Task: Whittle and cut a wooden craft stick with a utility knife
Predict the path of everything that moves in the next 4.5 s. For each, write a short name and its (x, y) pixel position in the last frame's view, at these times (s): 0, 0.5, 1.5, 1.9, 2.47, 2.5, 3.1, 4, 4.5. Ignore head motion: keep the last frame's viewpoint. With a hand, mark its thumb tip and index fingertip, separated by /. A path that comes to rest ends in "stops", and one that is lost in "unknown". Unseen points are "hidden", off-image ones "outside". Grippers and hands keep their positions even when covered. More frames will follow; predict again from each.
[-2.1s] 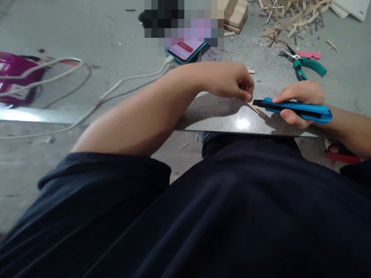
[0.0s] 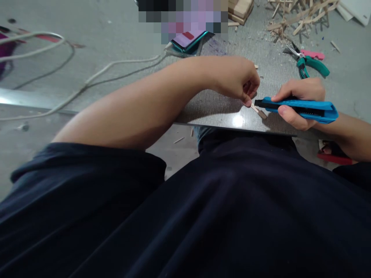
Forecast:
blue utility knife: (298, 109) (298, 110) (301, 93) (301, 90) (301, 92) (302, 93) (300, 106) (302, 97) (301, 87)
left hand: (258, 108)/(247, 102) (259, 108)/(249, 102) (250, 105)/(246, 102) (248, 104)/(247, 103) (250, 105)/(245, 103) (250, 105)/(246, 103) (252, 106)/(246, 103) (255, 109)/(248, 103) (251, 107)/(245, 104)
right hand: (278, 115)/(271, 107) (278, 115)/(272, 108) (279, 97)/(277, 96) (280, 89)/(279, 96) (281, 85)/(278, 93) (280, 88)/(278, 93) (277, 111)/(275, 106) (274, 98)/(277, 100) (285, 74)/(286, 98)

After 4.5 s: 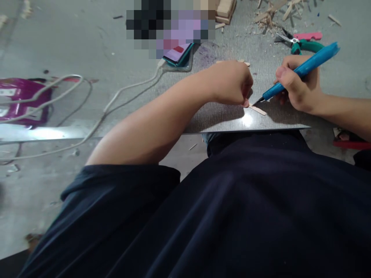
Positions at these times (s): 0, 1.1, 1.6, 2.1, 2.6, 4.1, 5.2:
blue utility knife: (296, 75) (302, 93) (300, 96) (298, 96) (296, 103) (297, 72) (299, 100)
whittled wooden craft stick: (256, 109) (252, 107) (251, 106) (250, 106) (249, 106) (249, 105) (255, 105)
left hand: (249, 105)/(244, 103) (253, 109)/(244, 108) (252, 109)/(243, 108) (257, 115)/(256, 93) (256, 119)/(261, 96) (254, 120)/(262, 97) (260, 122)/(261, 93)
right hand: (274, 65)/(283, 90) (272, 97)/(275, 100) (277, 100)/(276, 102) (278, 102)/(276, 101) (278, 110)/(269, 104) (273, 69)/(284, 89) (278, 102)/(281, 101)

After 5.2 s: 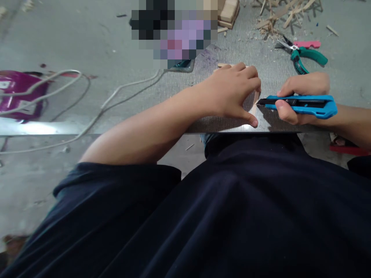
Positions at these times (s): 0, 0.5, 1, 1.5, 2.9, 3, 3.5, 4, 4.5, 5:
blue utility knife: (297, 104) (293, 104) (292, 100) (295, 98) (292, 106) (293, 101) (295, 74) (299, 75) (297, 86) (296, 76)
left hand: (259, 124)/(261, 96) (260, 120)/(257, 94) (264, 116)/(247, 96) (262, 119)/(244, 104) (262, 114)/(245, 106) stops
right hand: (277, 106)/(280, 105) (273, 107)/(278, 104) (272, 104)/(276, 99) (274, 102)/(279, 99) (270, 110)/(274, 102) (270, 106)/(275, 100) (266, 70)/(281, 89) (273, 63)/(282, 86) (265, 85)/(276, 93) (268, 69)/(280, 86)

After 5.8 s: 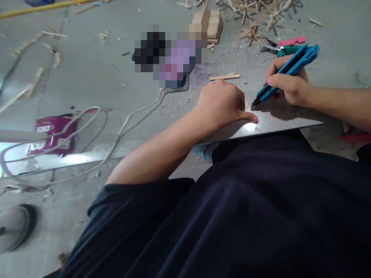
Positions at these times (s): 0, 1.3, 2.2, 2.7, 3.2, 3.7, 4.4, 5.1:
blue utility knife: (285, 75) (279, 73) (280, 72) (278, 71) (283, 66) (284, 62) (286, 63) (285, 84)
whittled wooden craft stick: (247, 106) (247, 106) (247, 107) (247, 106) (250, 104) (254, 100) (248, 100) (251, 102)
left hand: (258, 117)/(242, 110) (258, 117)/(241, 109) (259, 117)/(241, 107) (257, 117)/(240, 106) (248, 102)/(243, 91) (243, 96)/(250, 98) (233, 84)/(243, 85) (237, 98)/(242, 100)
right hand: (254, 75)/(271, 87) (252, 75)/(265, 84) (256, 73)/(266, 81) (251, 73)/(264, 81) (258, 67)/(270, 75) (262, 62)/(273, 70) (264, 65)/(270, 70) (264, 90)/(265, 92)

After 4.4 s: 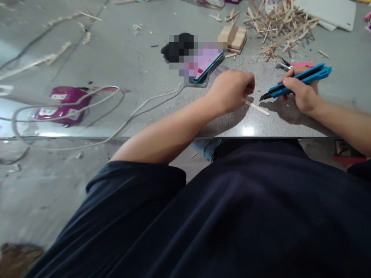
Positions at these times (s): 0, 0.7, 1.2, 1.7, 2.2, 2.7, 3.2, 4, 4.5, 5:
blue utility knife: (296, 82) (294, 98) (293, 100) (294, 100) (298, 97) (296, 102) (295, 96) (294, 92) (299, 93) (299, 102)
whittled wooden craft stick: (257, 107) (259, 109) (258, 109) (258, 111) (261, 113) (261, 113) (260, 114) stops
left hand: (247, 91)/(254, 93) (248, 104)/(252, 106) (251, 101)/(258, 101) (254, 105)/(258, 104) (251, 105)/(254, 106) (254, 108)/(253, 107) (251, 107)/(250, 106) (253, 108)/(252, 107) (251, 116)/(248, 116) (253, 129)/(260, 106)
right hand: (277, 80)/(281, 85) (276, 99)/(275, 102) (274, 102)/(273, 103) (273, 105)/(274, 102) (278, 101)/(277, 100) (278, 109)/(277, 105) (276, 106)/(276, 102) (270, 96)/(283, 102) (274, 94)/(286, 101) (272, 111)/(279, 107)

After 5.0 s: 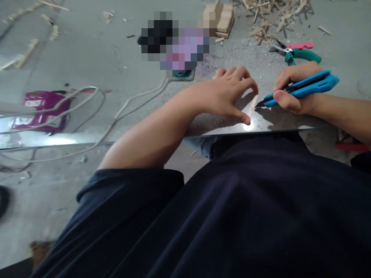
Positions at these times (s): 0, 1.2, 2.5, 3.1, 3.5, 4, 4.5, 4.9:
blue utility knife: (297, 90) (293, 94) (294, 78) (295, 94) (294, 95) (294, 94) stops
left hand: (249, 123)/(255, 97) (258, 117)/(254, 94) (260, 118)/(246, 107) (258, 118)/(247, 106) (253, 117)/(257, 98) (251, 117)/(259, 97) (253, 116)/(260, 96) (251, 118)/(259, 98)
right hand: (266, 102)/(276, 97) (268, 104)/(275, 97) (262, 78)/(284, 90) (271, 103)/(278, 96) (274, 106)/(274, 97) (275, 105)/(276, 97) (274, 103)/(274, 96) (275, 101)/(274, 97)

